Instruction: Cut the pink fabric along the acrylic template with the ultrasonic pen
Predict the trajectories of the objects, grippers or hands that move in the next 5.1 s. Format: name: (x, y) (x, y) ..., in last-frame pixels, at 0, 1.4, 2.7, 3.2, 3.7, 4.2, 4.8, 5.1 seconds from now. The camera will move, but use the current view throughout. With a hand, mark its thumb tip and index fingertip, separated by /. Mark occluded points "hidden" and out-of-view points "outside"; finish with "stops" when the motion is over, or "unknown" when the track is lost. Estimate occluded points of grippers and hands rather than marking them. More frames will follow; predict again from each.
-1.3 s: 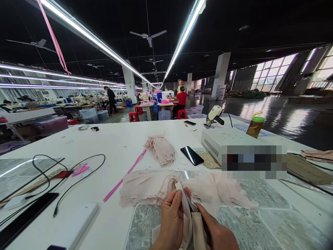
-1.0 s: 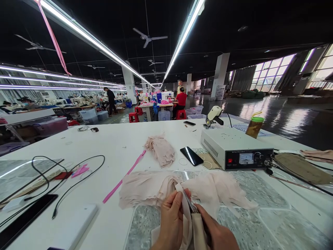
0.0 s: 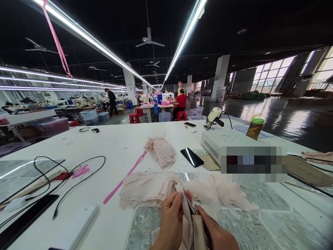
sheer pink fabric piece: (185, 226) (188, 225) hidden (185, 203) (197, 246) (196, 235) (189, 239) outside
beige tape roll: (199, 232) (200, 231) (191, 142) (195, 143) stops
small metal snips: (190, 204) (191, 205) (189, 134) (190, 140) hidden hidden hidden hidden
right hand: (204, 237)/(195, 204) (205, 232)/(194, 203) (190, 140)/(191, 137) (181, 136)/(182, 136) (207, 243)/(201, 238) (237, 249)/outside (195, 226)/(188, 225) outside

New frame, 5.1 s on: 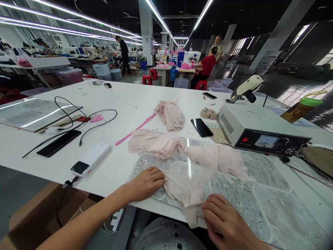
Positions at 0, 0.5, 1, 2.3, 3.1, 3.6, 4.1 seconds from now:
sheer pink fabric piece: (184, 190) (182, 191) (182, 194) (184, 199) (163, 146) (156, 142) hidden
sheer pink fabric piece: hidden hidden (222, 164) (222, 164) (205, 160) (217, 160) (193, 178)
left hand: (162, 183)/(164, 186) (162, 183)/(161, 188) (159, 183)/(161, 186) (166, 182)/(174, 181) (164, 141)/(168, 142) (202, 172)/(204, 175) (168, 183)/(172, 187)
right hand: (209, 217)/(199, 218) (191, 218)/(186, 217) (187, 221)/(185, 217) (202, 191)/(201, 195) (212, 144)/(211, 143) (235, 181)/(231, 177) (227, 193)/(221, 192)

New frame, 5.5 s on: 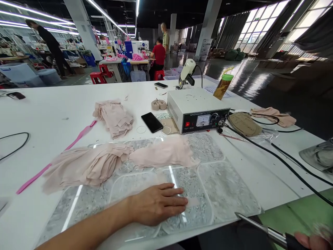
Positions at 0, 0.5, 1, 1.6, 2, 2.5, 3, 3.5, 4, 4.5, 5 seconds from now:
black ultrasonic pen: hidden hidden (257, 217) (248, 215) (246, 213) (245, 212) (243, 209) (239, 210) (233, 209) (240, 221) (238, 220)

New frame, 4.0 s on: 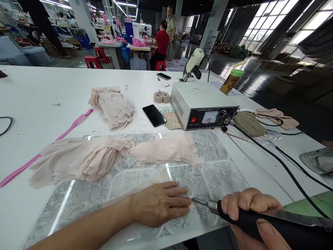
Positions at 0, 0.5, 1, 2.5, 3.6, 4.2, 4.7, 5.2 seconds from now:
black ultrasonic pen: (252, 217) (260, 230) (260, 231) (312, 231) (312, 218) (306, 219) (259, 207) (264, 215)
sheer pink fabric piece: (144, 191) (144, 191) (144, 191) (140, 209) (143, 201) (146, 199) (139, 211) (139, 211)
left hand: (181, 214)/(188, 211) (179, 214)/(188, 211) (179, 213)/(188, 212) (181, 204)/(183, 206) (181, 204)/(175, 200) (179, 201)/(174, 202) (170, 204)/(169, 205) (171, 205)/(168, 206)
right hand: (260, 215)/(255, 215) (278, 232)/(269, 227) (271, 230)/(263, 227) (283, 212)/(278, 204) (280, 200)/(273, 192) (280, 206)/(273, 195) (265, 202)/(258, 192) (269, 204)/(265, 194)

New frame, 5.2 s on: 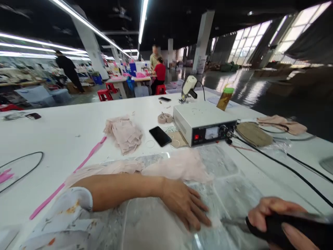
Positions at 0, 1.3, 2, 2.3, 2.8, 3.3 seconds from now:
black ultrasonic pen: (278, 230) (270, 241) (263, 238) (257, 238) (250, 236) (249, 236)
left hand: (187, 228)/(184, 230) (191, 228)/(187, 231) (189, 228)/(188, 232) (187, 228)/(189, 236) stops
right hand: (280, 217)/(275, 207) (279, 239)/(267, 225) (268, 236)/(263, 228) (265, 234)/(257, 225) (258, 232)/(251, 224) (256, 233)/(251, 227)

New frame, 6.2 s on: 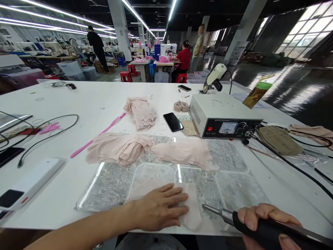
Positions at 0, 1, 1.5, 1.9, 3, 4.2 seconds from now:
black ultrasonic pen: (263, 228) (257, 218) (254, 209) (254, 208) (256, 213) (261, 212)
sheer pink fabric piece: (169, 201) (164, 199) (161, 193) stops
left hand: (180, 225)/(187, 210) (183, 201)/(190, 195) (180, 195)/(193, 193) (183, 198)/(192, 190) (183, 197)/(193, 194) (181, 198)/(191, 195)
right hand: (283, 230)/(274, 221) (250, 208)/(245, 199) (248, 202)/(240, 193) (253, 203)/(243, 195) (259, 209)/(251, 200) (261, 205)/(255, 199)

